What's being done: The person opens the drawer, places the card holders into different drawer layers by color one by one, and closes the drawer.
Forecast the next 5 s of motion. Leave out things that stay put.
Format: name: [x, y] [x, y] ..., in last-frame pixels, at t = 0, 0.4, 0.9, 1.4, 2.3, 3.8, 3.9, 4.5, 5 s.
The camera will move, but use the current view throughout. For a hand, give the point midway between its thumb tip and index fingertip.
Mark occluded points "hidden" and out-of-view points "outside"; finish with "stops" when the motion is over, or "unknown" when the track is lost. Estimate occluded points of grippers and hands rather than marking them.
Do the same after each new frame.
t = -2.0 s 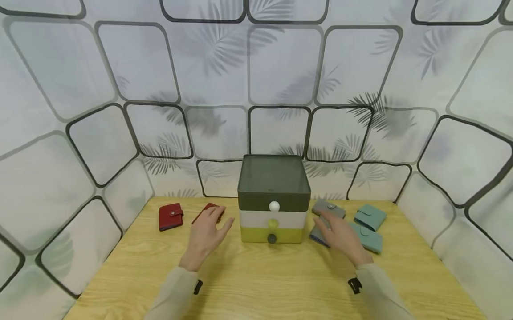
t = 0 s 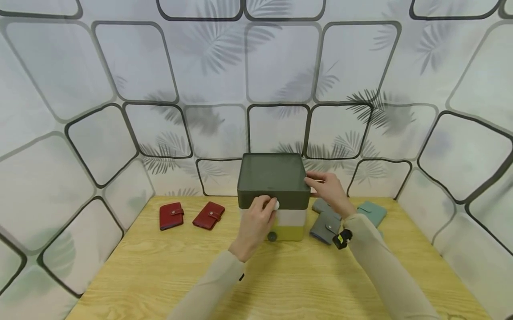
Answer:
dark green drawer with white knob: [273, 199] [274, 200] [274, 207] [275, 213] [274, 217] stops
left hand: [276, 205] [277, 207] [277, 218] [277, 225] [277, 229] [276, 233] [270, 233] [231, 220] [220, 215]

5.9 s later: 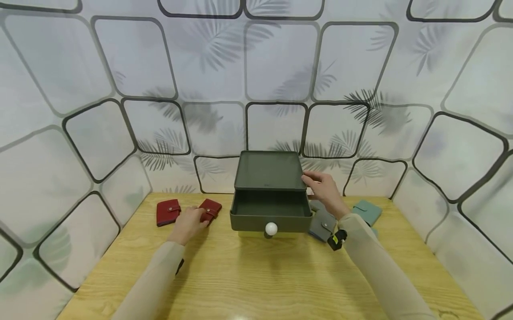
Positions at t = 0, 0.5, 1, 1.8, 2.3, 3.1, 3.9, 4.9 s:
red card holder: [208, 212] [209, 211] [210, 214] [209, 214] [205, 207] [200, 193] [214, 179] [265, 192]
left hand: [207, 220] [207, 220] [208, 219] [204, 220] [201, 214] [198, 200] [210, 189] [256, 203]

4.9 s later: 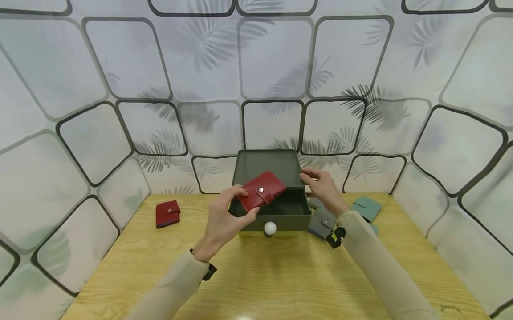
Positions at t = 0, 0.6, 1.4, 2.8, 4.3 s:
red card holder: [261, 191] [281, 204] [280, 202] [286, 206] [286, 206]
left hand: [252, 202] [273, 211] [283, 202] [269, 194] [211, 198]

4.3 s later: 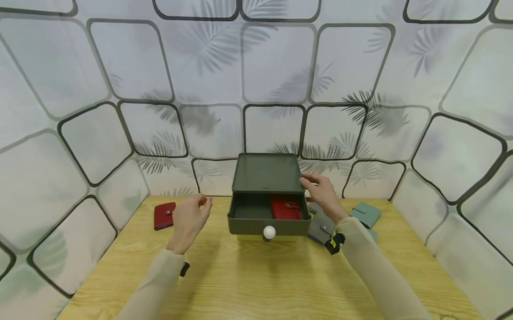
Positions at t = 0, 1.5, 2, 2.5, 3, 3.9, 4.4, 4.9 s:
red card holder: [165, 215] [166, 212] [168, 212] [173, 213] [176, 214] [177, 216] [176, 209] [176, 200]
left hand: [210, 201] [171, 219] [172, 218] [174, 220] [174, 225] [173, 223] [173, 217] [175, 206]

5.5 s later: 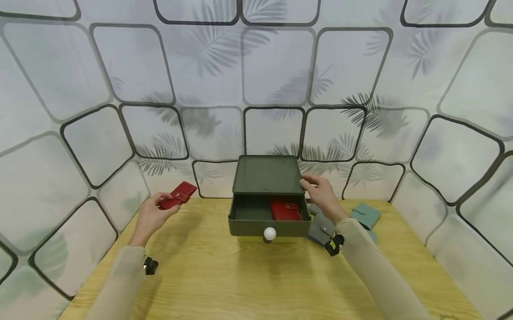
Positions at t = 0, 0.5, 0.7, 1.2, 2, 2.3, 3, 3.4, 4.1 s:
red card holder: [178, 196] [186, 192] [189, 189] [202, 190] [222, 195] [235, 196] [253, 206] [258, 207] [259, 210]
left hand: [176, 201] [184, 198] [186, 197] [196, 197] [214, 201] [226, 203] [246, 207] [253, 208] [249, 205]

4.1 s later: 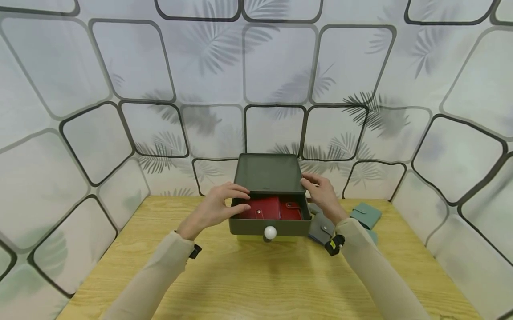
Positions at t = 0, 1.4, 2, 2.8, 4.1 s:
dark green drawer with white knob: [270, 219] [270, 219] [270, 219] [269, 215] [269, 201]
left hand: [249, 204] [268, 231] [275, 236] [273, 231] [272, 213]

